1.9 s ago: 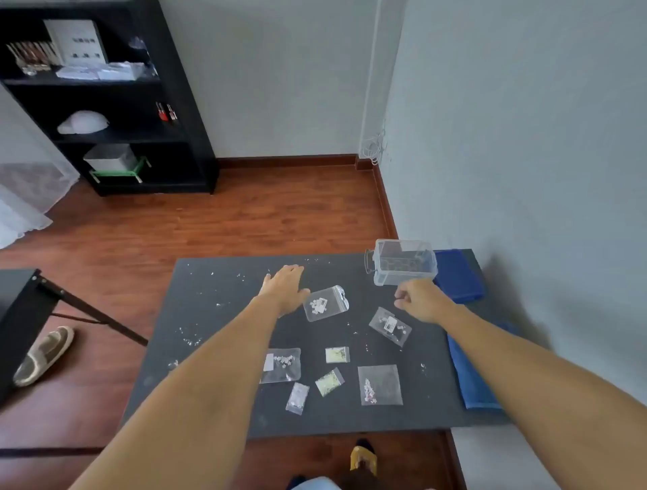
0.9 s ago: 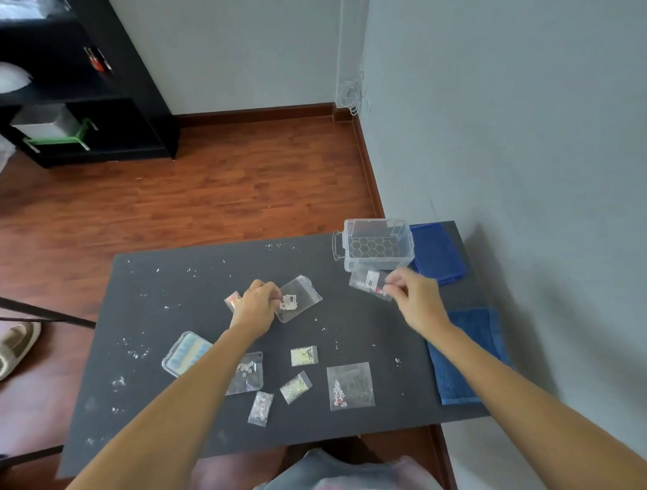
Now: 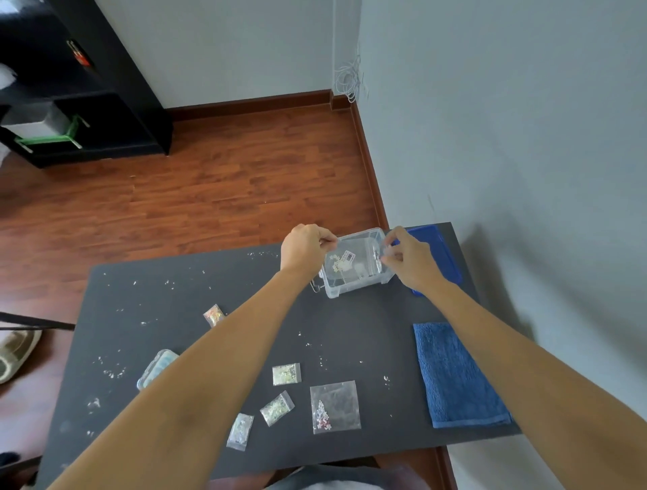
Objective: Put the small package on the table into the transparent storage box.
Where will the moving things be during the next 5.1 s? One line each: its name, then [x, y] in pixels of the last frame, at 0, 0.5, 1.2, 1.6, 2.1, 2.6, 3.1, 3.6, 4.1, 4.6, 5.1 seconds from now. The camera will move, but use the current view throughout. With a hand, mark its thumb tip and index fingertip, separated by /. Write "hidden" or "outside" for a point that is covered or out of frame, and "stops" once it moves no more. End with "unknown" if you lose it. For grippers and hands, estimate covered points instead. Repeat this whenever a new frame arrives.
small clear bag with white label: [375, 259] [346, 280] [346, 280] [346, 280] hidden hidden hidden hidden hidden hidden hidden
small packet of orange beads: [214, 315] [214, 315] [220, 324] [230, 314] [282, 300] [334, 286] [334, 286] [334, 286] [334, 286] hidden hidden
small packet of pale green beads: [277, 408] [277, 408] [277, 408] [277, 408] [277, 408] [277, 408] [281, 403] [285, 405] [312, 305] hidden hidden
square clear bag of pink beads: [335, 407] [335, 407] [335, 407] [335, 407] [335, 407] [335, 407] [335, 407] [326, 399] [368, 253] hidden hidden
left hand: [331, 242]/[335, 241] [310, 268]/[310, 251] [212, 326]/[217, 313] [221, 315]/[223, 316] [338, 273]/[336, 275] [303, 297]/[298, 280] [283, 410]/[276, 388] [273, 405]/[279, 392] [312, 304]/[317, 299] [339, 279]/[335, 254] [221, 392]/[220, 356]
right hand: [384, 256]/[386, 247] [382, 258]/[382, 244] [288, 374]/[288, 354] [293, 367]/[293, 364] [391, 255]/[388, 258] [372, 266]/[371, 259] [339, 427]/[337, 374] [336, 396]/[343, 395] [397, 254]/[392, 258] [374, 264]/[369, 261] [286, 380]/[286, 376]

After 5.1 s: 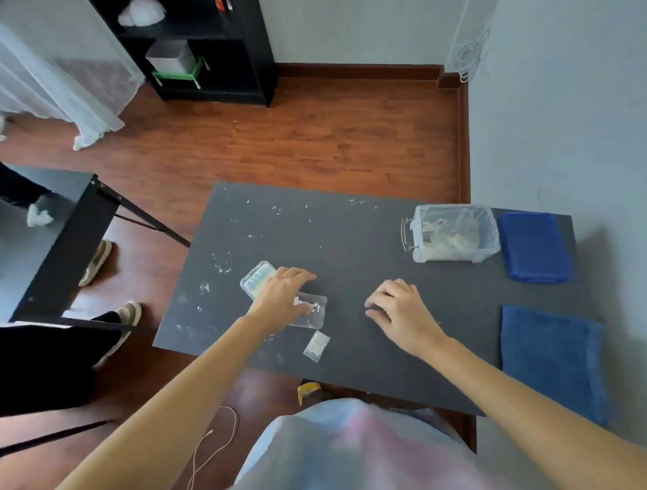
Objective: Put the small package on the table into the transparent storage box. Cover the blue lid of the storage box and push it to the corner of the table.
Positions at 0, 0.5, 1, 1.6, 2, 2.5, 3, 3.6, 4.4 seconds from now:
small packet of white beads: [316, 346] [314, 347] [328, 344] [347, 343] [356, 336] [456, 272] hidden hidden hidden
long labelled zip bag of beads: [307, 311] [282, 318] [276, 322] [229, 310] [237, 295] [377, 227] hidden hidden hidden
small clear case with blue and yellow contents: [260, 281] [260, 281] [260, 281] [272, 283] [268, 276] [378, 221] [455, 222] [460, 232] hidden
blue plastic lid: [535, 247] [535, 247] [535, 247] [535, 247] [535, 247] [535, 247] [535, 247] [535, 247] [477, 211]
left hand: [311, 307]/[314, 277] [296, 330]/[304, 295] [304, 317]/[303, 307] [261, 304]/[281, 260] [263, 291]/[265, 269] [378, 220]/[366, 221] [453, 218]/[451, 209] [451, 229]/[440, 200] [419, 194]/[436, 205]
right hand: [372, 313]/[372, 309] [303, 357]/[321, 332] [326, 345]/[333, 343] [340, 352]/[346, 326] [347, 343]/[355, 319] [470, 274]/[462, 275] [508, 222]/[499, 223] [506, 237]/[501, 227] [490, 252]/[504, 197]

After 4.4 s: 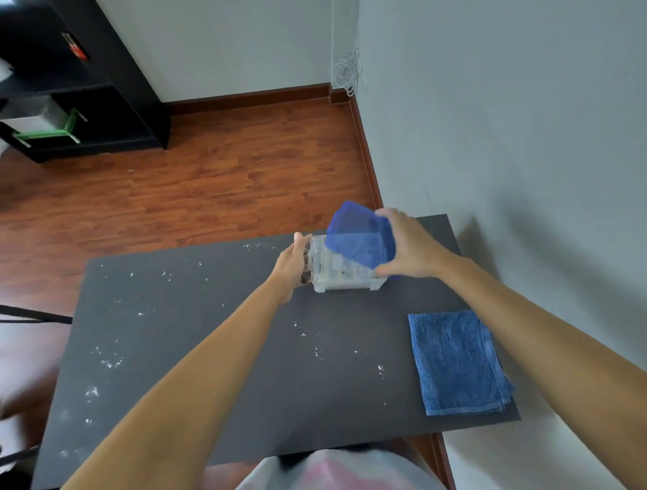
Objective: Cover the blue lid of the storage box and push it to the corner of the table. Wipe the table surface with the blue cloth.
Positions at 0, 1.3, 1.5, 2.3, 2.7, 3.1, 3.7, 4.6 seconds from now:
transparent storage box: [347, 264] [355, 262] [384, 250] [425, 231] stops
blue plastic lid: [360, 235] [356, 255] [386, 243] [428, 223] stops
blue cloth: [458, 362] [458, 362] [458, 362] [458, 362] [458, 362] [413, 339] [371, 351] [442, 380]
left hand: [302, 232]/[322, 238] [315, 258]/[311, 262] [347, 253]/[348, 253] [398, 231]/[388, 218] [300, 295]/[295, 273] [274, 360]/[258, 328] stops
right hand: [377, 274]/[378, 218] [372, 261]/[395, 244] [404, 247]/[422, 238] [454, 222]/[472, 211] [435, 325]/[445, 297] [373, 315]/[398, 292] [337, 332]/[353, 305] [401, 360]/[406, 331]

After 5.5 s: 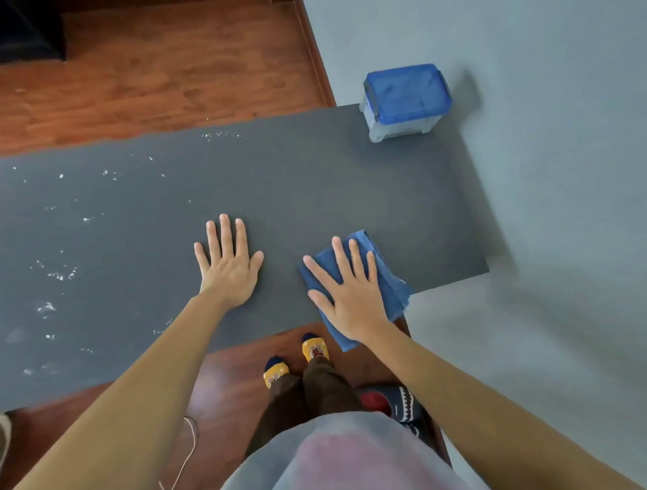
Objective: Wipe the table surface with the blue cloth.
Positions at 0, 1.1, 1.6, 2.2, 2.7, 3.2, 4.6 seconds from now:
blue cloth: [355, 289] [223, 261] [174, 288] [64, 309] [79, 323] [111, 328] [233, 232]
left hand: [256, 251]/[235, 222] [48, 405]/outside [45, 411]/outside [24, 430]/outside [28, 433]/outside [36, 428]/outside [85, 302]/[36, 291]
right hand: [315, 286]/[314, 254] [178, 272]/[167, 243] [123, 295]/[115, 264] [6, 330]/outside [27, 342]/[10, 314] [50, 346]/[44, 311] [202, 252]/[181, 228]

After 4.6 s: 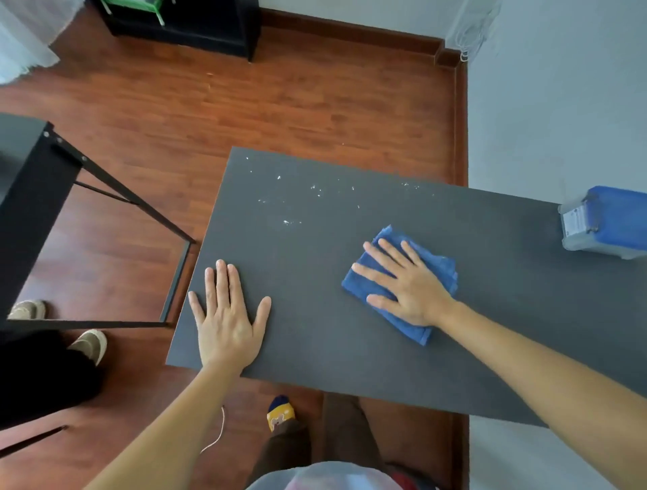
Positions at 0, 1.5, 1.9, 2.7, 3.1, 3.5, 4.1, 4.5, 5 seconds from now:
blue cloth: [401, 284] [314, 214] [303, 240] [365, 174] [312, 198] [439, 219] [459, 224] [503, 257] [424, 319]
left hand: [262, 297]/[227, 269] [262, 298]/[227, 270] [263, 298]/[228, 270] [264, 300]/[230, 273] [264, 302]/[232, 274] [265, 299]/[231, 274] [262, 300]/[225, 271] [260, 298]/[224, 269] [241, 316]/[213, 285]
right hand: [371, 293]/[358, 262] [277, 224]/[274, 191] [263, 250]/[267, 215] [336, 152]/[345, 154] [279, 200]/[285, 172] [411, 199]/[433, 181] [424, 210]/[443, 190] [467, 243]/[482, 221] [385, 326]/[388, 288]

